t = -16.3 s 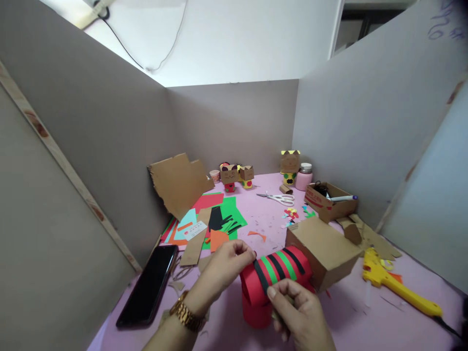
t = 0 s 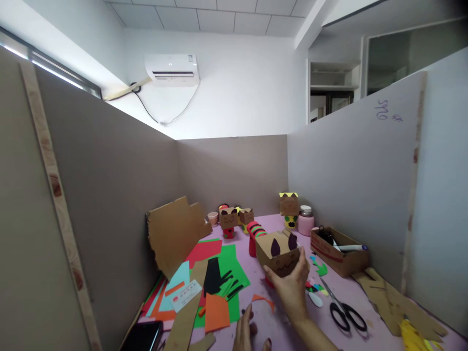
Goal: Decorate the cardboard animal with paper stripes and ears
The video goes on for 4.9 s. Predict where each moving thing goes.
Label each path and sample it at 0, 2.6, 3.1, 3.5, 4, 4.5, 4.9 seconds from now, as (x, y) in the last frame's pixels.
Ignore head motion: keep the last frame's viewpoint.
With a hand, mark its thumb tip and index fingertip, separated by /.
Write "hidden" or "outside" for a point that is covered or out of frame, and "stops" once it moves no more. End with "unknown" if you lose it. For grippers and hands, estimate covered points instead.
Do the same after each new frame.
right hand: (267, 264)/(304, 248) (266, 293)/(259, 307) (312, 343)/(305, 325) unknown

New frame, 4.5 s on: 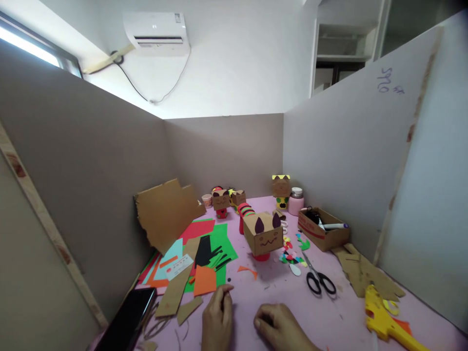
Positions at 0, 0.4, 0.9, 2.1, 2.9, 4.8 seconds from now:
black paper strip: hidden hidden hidden (265, 261) (279, 299) (290, 310)
left hand: (228, 293)/(233, 290) (219, 280)/(223, 277) (226, 262)/(222, 264) (260, 261)/(258, 270) (266, 285)/(271, 299) (279, 266)/(269, 255)
right hand: (259, 324)/(255, 333) (260, 329)/(256, 338) (260, 333)/(253, 337) (273, 261)/(271, 260) (286, 289)/(290, 299) (293, 297)/(297, 308)

